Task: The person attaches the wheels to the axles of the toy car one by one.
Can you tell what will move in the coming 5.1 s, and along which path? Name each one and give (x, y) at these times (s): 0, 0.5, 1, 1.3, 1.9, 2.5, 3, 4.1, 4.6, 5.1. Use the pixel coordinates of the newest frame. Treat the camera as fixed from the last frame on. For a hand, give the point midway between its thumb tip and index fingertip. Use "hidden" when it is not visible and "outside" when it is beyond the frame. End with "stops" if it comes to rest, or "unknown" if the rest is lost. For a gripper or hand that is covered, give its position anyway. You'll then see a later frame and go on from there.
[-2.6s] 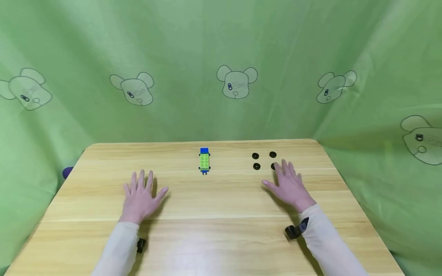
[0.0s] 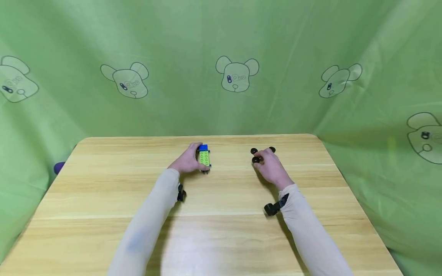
green and blue toy car: (204, 158) (203, 159) (205, 161) (207, 164) (210, 167) (213, 169) stops
black toy wheel: (256, 159) (253, 158) (249, 157) (246, 157) (238, 162) (230, 169) (225, 175) (223, 180) stops
left hand: (217, 155) (215, 156) (217, 159) (218, 161) (219, 167) (222, 169) (224, 171) (225, 168) stops
right hand: (264, 159) (262, 157) (258, 157) (255, 157) (247, 162) (239, 170) (234, 176) stops

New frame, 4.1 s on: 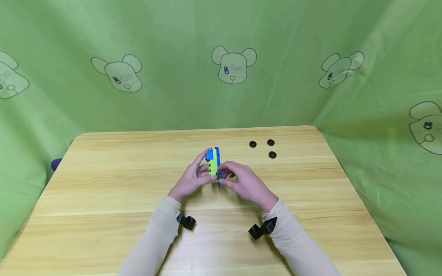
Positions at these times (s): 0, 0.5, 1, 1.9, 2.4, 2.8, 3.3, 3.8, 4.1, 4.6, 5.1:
right hand: (229, 175) (231, 171) (230, 174) (232, 176) (234, 173) (250, 162) (265, 157) (279, 153) stops

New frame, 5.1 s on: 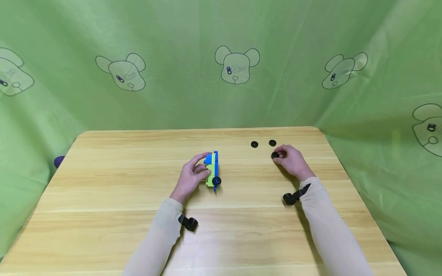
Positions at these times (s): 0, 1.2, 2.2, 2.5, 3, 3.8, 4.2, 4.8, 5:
black toy wheel: (275, 155) (263, 155) (247, 158) (244, 159) (234, 160) (225, 160) stops
right hand: (284, 155) (273, 155) (257, 159) (253, 159) (244, 160) (236, 161) stops

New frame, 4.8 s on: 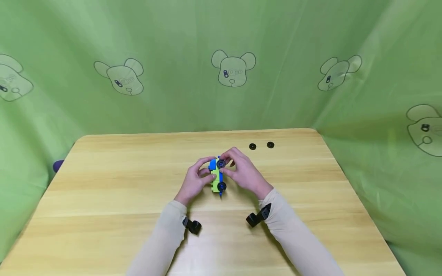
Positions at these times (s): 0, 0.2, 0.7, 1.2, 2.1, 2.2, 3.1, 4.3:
green and blue toy car: (218, 175) (217, 175) (215, 175) (214, 175) (215, 174) (215, 174) (214, 171) (210, 162)
black toy wheel: (222, 186) (222, 186) (218, 186) (216, 187) (217, 187) (217, 187) (218, 183) (219, 169)
black toy wheel: (221, 163) (221, 163) (219, 163) (218, 165) (218, 165) (219, 165) (218, 161) (210, 149)
left hand: (226, 165) (226, 166) (225, 162) (225, 162) (226, 161) (226, 161) (223, 161) (216, 154)

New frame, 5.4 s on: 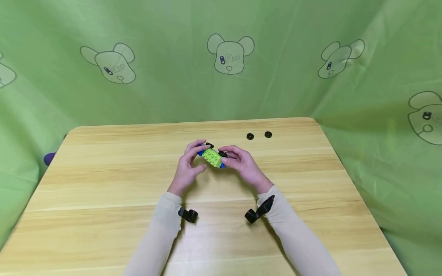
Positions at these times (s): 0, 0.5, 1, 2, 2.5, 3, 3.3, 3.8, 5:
black toy wheel: (209, 146) hidden hidden (221, 173) stops
right hand: (231, 154) (235, 151) (235, 150) (230, 158) (248, 146) (260, 136) (260, 135) (259, 136) (260, 142)

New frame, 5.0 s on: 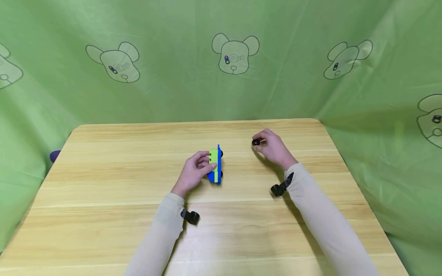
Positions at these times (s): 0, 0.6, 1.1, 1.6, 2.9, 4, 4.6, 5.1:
black toy wheel: (256, 142) (253, 145) (251, 147) (246, 151) (227, 156) (221, 157) stops
right hand: (264, 143) (262, 145) (260, 148) (254, 151) (236, 157) (229, 158) (229, 154) (232, 154)

